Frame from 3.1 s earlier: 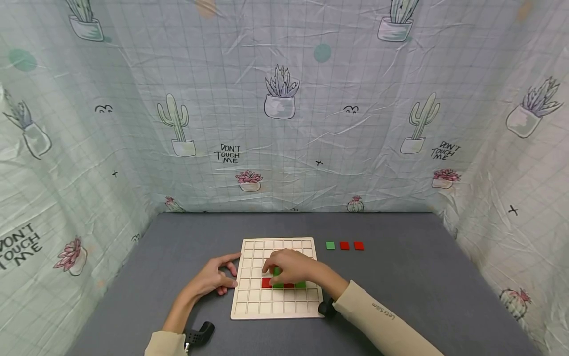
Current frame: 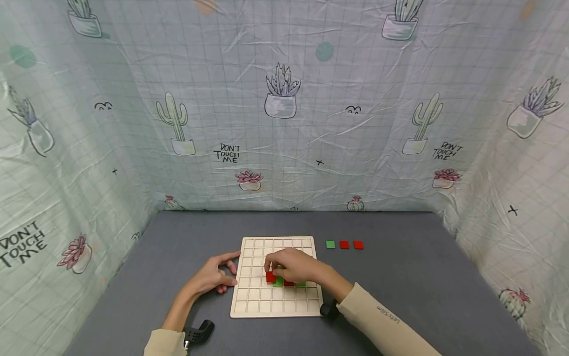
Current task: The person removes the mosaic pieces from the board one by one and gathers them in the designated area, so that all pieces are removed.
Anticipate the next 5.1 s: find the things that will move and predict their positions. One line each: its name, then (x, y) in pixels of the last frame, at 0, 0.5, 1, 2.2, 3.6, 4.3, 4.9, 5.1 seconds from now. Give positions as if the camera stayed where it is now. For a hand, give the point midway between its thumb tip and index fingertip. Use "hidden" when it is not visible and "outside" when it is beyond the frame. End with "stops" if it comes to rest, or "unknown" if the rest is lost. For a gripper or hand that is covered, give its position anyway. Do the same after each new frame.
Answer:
red square mosaic tile: (270, 277) (282, 271) (297, 264) (339, 246) (374, 246) stops
right hand: (268, 275) (279, 269) (294, 261) (338, 243) (372, 243) (370, 248) stops

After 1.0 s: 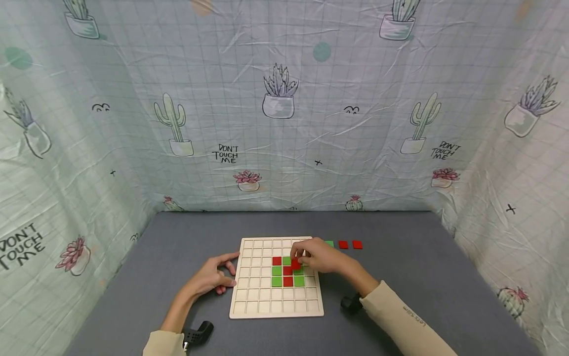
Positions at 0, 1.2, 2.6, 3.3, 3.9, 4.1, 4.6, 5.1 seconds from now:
red square mosaic tile: (296, 264) (338, 246) (373, 245) (372, 246) (372, 245) (371, 246) (372, 246) hidden
right hand: (293, 261) (337, 243) (371, 242) (369, 247) (369, 248) (369, 248) (368, 247) (357, 243)

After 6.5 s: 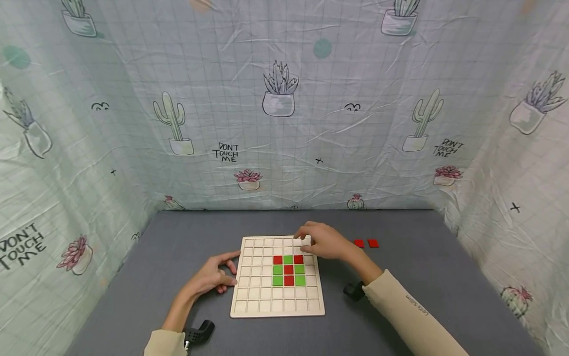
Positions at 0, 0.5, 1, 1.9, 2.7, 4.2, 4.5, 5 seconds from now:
red square mosaic tile: (277, 259) (277, 259) (277, 259) (278, 260) (277, 260) (293, 251) (305, 250) (323, 250)
right hand: (296, 246) (278, 255) (276, 261) (276, 262) (276, 260) (291, 249) (304, 247) (322, 249)

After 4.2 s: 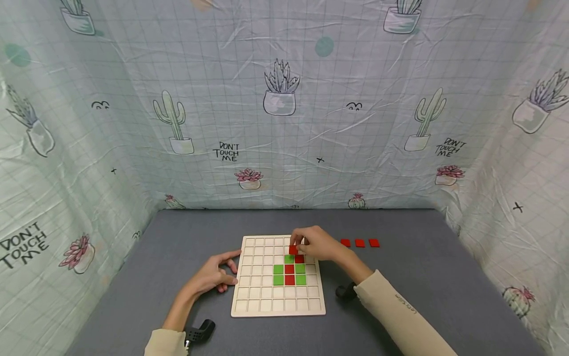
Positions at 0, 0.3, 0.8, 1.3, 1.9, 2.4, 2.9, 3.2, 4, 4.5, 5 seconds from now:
red square mosaic tile: (293, 250) (305, 249) (324, 249) (333, 253) stops
right hand: (292, 248) (305, 247) (323, 248) (332, 251) (333, 256) (333, 256) (333, 256) (331, 254) (296, 253) (276, 266) (275, 272)

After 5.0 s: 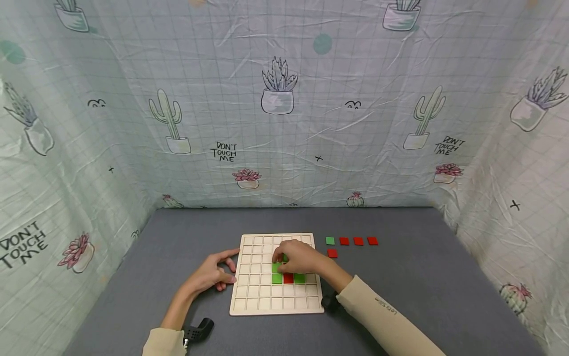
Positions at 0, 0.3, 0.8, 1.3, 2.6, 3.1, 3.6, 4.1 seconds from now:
green square mosaic tile: (276, 268) (276, 267) (277, 268) (277, 268) (283, 261) (304, 254) (328, 250) (342, 251)
right hand: (274, 270) (274, 270) (273, 270) (274, 268) (279, 258) (301, 251) (326, 246) (341, 246)

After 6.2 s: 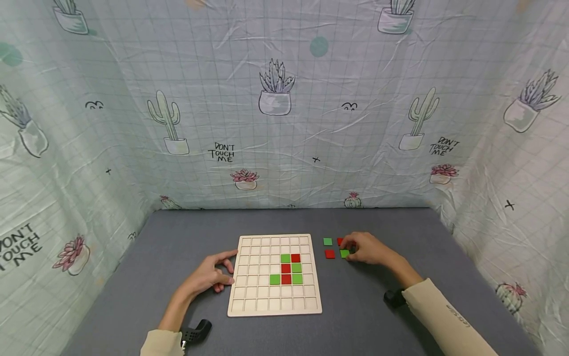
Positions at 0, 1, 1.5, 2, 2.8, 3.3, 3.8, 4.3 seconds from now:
right hand: (342, 256) (331, 251) (318, 251) (305, 251) (286, 260) (276, 267) (272, 277) (271, 283)

